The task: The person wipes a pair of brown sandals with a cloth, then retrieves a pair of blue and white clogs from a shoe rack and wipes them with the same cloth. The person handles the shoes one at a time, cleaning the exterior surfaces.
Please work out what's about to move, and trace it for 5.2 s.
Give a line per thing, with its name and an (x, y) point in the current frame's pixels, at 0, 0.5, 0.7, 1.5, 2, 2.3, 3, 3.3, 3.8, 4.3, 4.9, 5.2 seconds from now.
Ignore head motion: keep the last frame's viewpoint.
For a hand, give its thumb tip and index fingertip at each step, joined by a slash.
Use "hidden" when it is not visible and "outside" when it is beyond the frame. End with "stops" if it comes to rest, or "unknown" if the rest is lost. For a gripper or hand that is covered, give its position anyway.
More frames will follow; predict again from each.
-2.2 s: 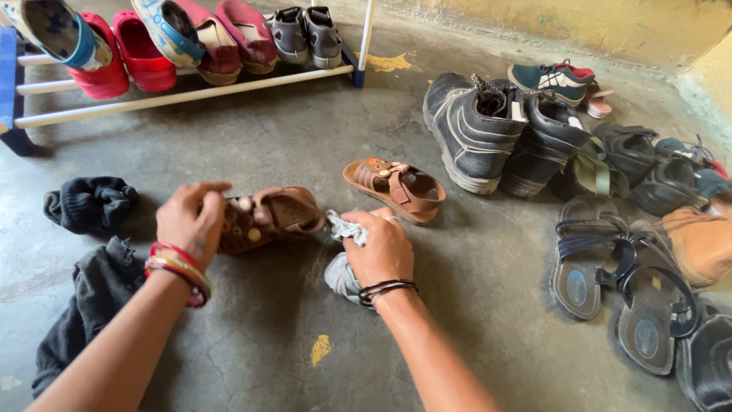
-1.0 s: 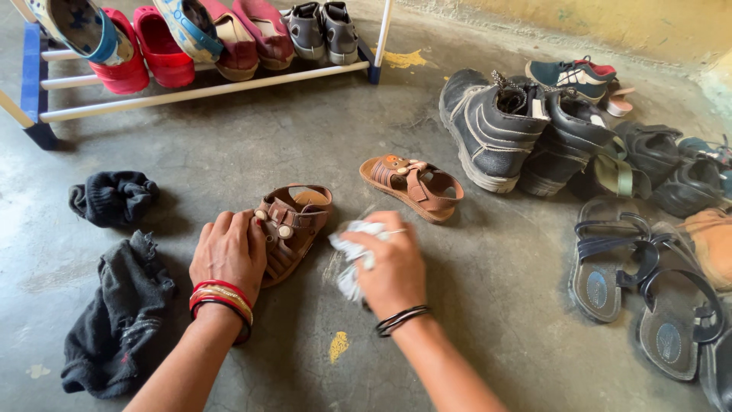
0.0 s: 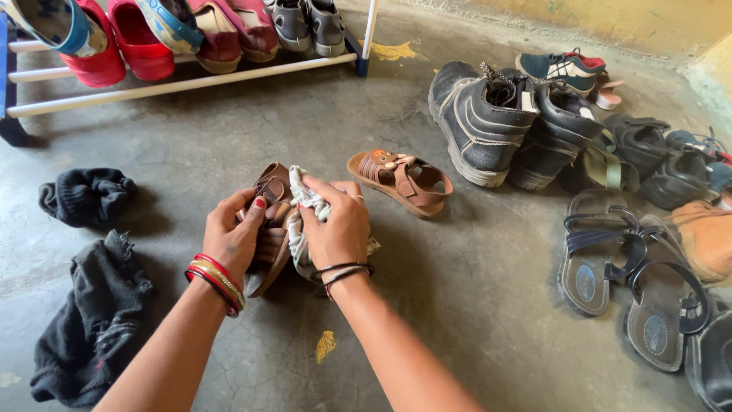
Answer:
small brown sandal: (270, 229) (279, 228) (273, 237) (285, 238) (282, 233) (278, 231) (280, 218) (271, 222) (271, 214) (313, 211) (306, 209) (301, 206)
crumpled white cloth: (304, 220) (319, 191) (293, 209) (304, 213) (306, 200) (324, 253) (312, 261) (301, 282) (341, 243) (346, 177) (374, 223) (347, 235)
left hand: (262, 202)/(262, 193) (268, 208)/(264, 197) (266, 207)/(265, 197) (274, 215)/(276, 201) (269, 208)/(265, 198) (267, 210)/(266, 201) (268, 211)/(266, 201) (253, 177)/(252, 196) (284, 163)/(289, 159) (331, 184)/(348, 173) (306, 211)/(296, 205) (301, 208)/(287, 203)
right hand: (304, 207)/(308, 178) (317, 170)/(314, 147) (299, 202)/(286, 177) (313, 218)/(289, 201) (312, 176)/(307, 151) (325, 234)/(325, 208) (317, 235)/(323, 223) (304, 255)/(312, 233) (346, 228)/(354, 201) (349, 146)/(361, 131) (374, 190)/(382, 179) (352, 221)/(358, 201)

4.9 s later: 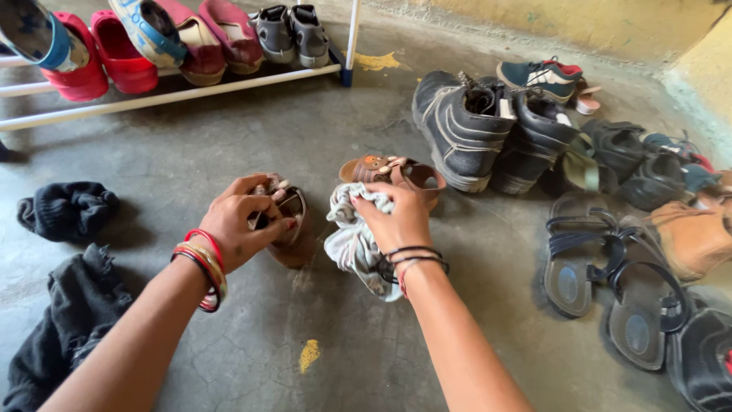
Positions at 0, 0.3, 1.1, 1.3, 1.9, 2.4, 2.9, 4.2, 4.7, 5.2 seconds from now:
small brown sandal: (288, 223) (283, 219) (276, 206) (275, 207) (274, 209) (275, 206) (262, 209) (254, 185) (251, 188) (342, 193)
crumpled white cloth: (357, 235) (330, 247) (296, 262) (289, 253) (298, 264) (291, 266) (359, 220) (284, 172) (312, 207) (349, 253)
left hand: (288, 225)/(278, 219) (284, 222)/(270, 217) (280, 213)/(276, 172) (281, 211)/(279, 177) (279, 205)/(278, 173) (270, 208)/(280, 176) (259, 210)/(265, 172) (253, 239)/(265, 229) (258, 237)/(260, 230) (309, 253)/(320, 221)
right hand: (356, 202)/(364, 191) (335, 233)/(340, 213) (300, 263)/(288, 239) (296, 248)/(293, 231) (304, 246)/(306, 231) (291, 250)/(286, 237) (358, 197)/(361, 179) (290, 166)/(281, 157) (312, 186)/(324, 175) (352, 224)/(358, 210)

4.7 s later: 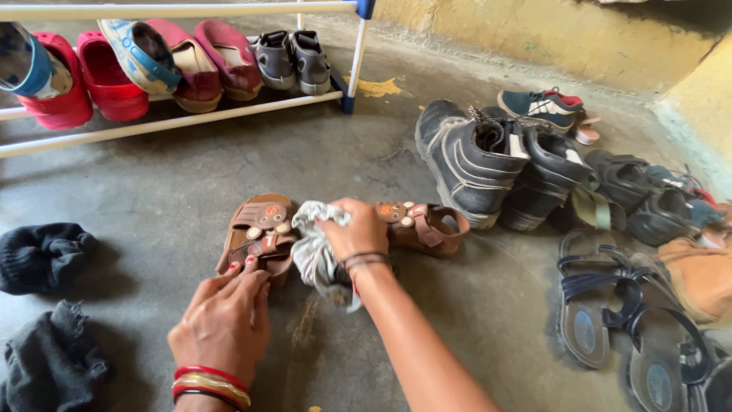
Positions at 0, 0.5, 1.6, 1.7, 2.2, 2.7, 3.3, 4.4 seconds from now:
small brown sandal: (258, 238) (355, 238) (352, 236) (352, 236) (366, 227) (379, 219) (262, 212) (262, 212)
small brown sandal: (416, 227) (416, 227) (416, 227) (416, 227) (416, 227) (416, 227) (478, 227) (336, 262)
crumpled white cloth: (317, 243) (361, 301) (243, 292) (238, 280) (387, 219) (405, 291) (475, 255) (394, 284)
left hand: (260, 282)/(263, 274) (314, 296)/(326, 260) (243, 283)/(229, 247) (243, 268)/(227, 241) (365, 219)/(368, 186) (373, 261)/(394, 225) (446, 259)/(464, 204) (297, 237)/(310, 220)
right hand: (318, 220)/(330, 208) (364, 269)/(370, 252) (243, 271)/(254, 246) (233, 262)/(246, 240) (388, 215)/(398, 196) (404, 275)/(409, 255) (476, 259)/(481, 234) (397, 254)/(396, 244)

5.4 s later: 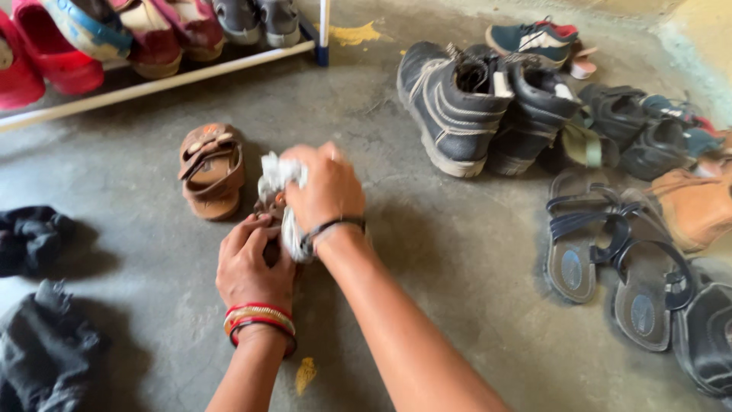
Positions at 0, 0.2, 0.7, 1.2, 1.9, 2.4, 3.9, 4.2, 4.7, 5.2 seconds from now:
small brown sandal: (270, 220) (273, 233) (274, 223) (286, 220) (293, 217) (287, 211) (295, 215) (298, 219) (293, 214) (285, 213)
crumpled white cloth: (284, 197) (274, 205) (293, 210) (316, 250) (325, 208) (340, 218) (342, 234) (311, 265) (327, 278) (310, 248)
left hand: (281, 238)/(279, 229) (290, 235)/(278, 230) (282, 232)/(277, 225) (289, 228)/(283, 225) (298, 233)/(283, 201) (295, 231)/(280, 196) (294, 232)/(284, 196) (300, 213)/(286, 194) (287, 214)/(265, 192) (278, 216)/(258, 196)
right hand: (290, 176)/(282, 160) (277, 176)/(266, 163) (302, 193)/(290, 178) (326, 233)/(311, 217) (327, 182)/(312, 176) (339, 196)/(320, 181) (336, 200)/(345, 184) (322, 248)/(322, 222) (316, 244)/(322, 228) (318, 221)/(325, 209)

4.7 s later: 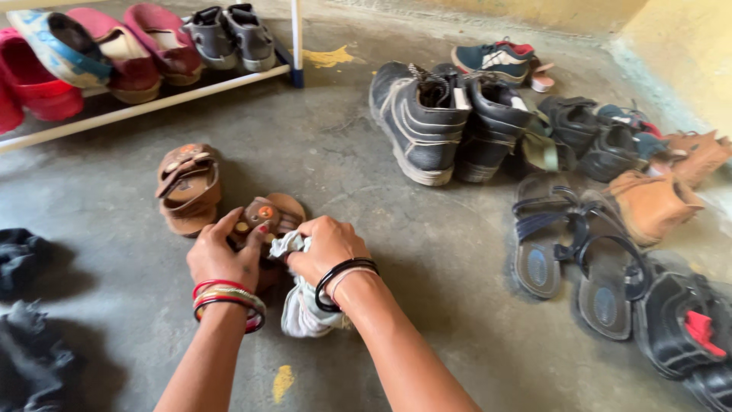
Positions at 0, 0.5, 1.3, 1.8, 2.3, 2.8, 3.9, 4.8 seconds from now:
small brown sandal: (265, 229) (257, 229) (276, 247) (286, 266) (281, 245) (300, 250) (290, 240) (276, 225)
crumpled white cloth: (300, 288) (282, 261) (372, 244) (379, 241) (384, 232) (344, 257) (314, 239) (347, 193)
left hand: (260, 229)/(238, 209) (251, 232)/(231, 213) (206, 189)/(218, 210) (309, 244)/(283, 224) (242, 248)/(242, 241) (313, 277)/(274, 213) (305, 262)/(274, 211) (270, 216)/(263, 206)
right hand: (288, 256)/(293, 241) (288, 234)/(296, 222) (371, 211)/(374, 202) (380, 206)/(379, 196) (388, 193)/(391, 180) (338, 228)/(344, 213) (310, 215)/(303, 200) (338, 167)/(338, 153)

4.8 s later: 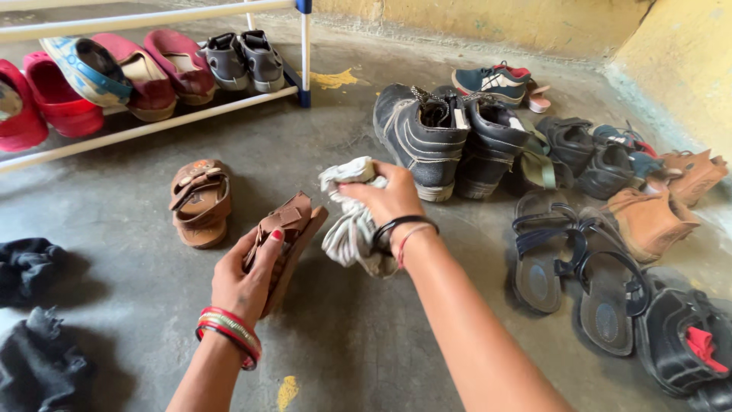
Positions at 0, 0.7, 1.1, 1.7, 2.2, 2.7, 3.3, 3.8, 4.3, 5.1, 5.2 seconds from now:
small brown sandal: (284, 246) (257, 233) (234, 202) (213, 213) (277, 274) (269, 180) (275, 254) (273, 281) (251, 239) (251, 250) (241, 236)
crumpled white cloth: (351, 215) (287, 232) (244, 270) (244, 320) (276, 218) (241, 233) (354, 185) (347, 241) (297, 216) (253, 182) (231, 214)
left hand: (278, 237)/(271, 228) (230, 226)/(252, 226) (198, 195)/(227, 196) (173, 201)/(208, 196) (274, 217)/(275, 198) (244, 219)/(232, 190) (246, 243)/(264, 231) (243, 268)/(273, 260) (213, 244)/(252, 216) (224, 238)/(253, 222) (218, 226)/(248, 212)
right hand: (343, 191)/(343, 178) (293, 213)/(291, 183) (254, 274)/(248, 238) (259, 306)/(227, 282) (292, 200)/(278, 166) (262, 241)/(246, 209) (366, 161)/(346, 128) (335, 188)/(338, 199) (294, 177)/(286, 145) (264, 185)/(236, 147) (252, 226)/(222, 205)

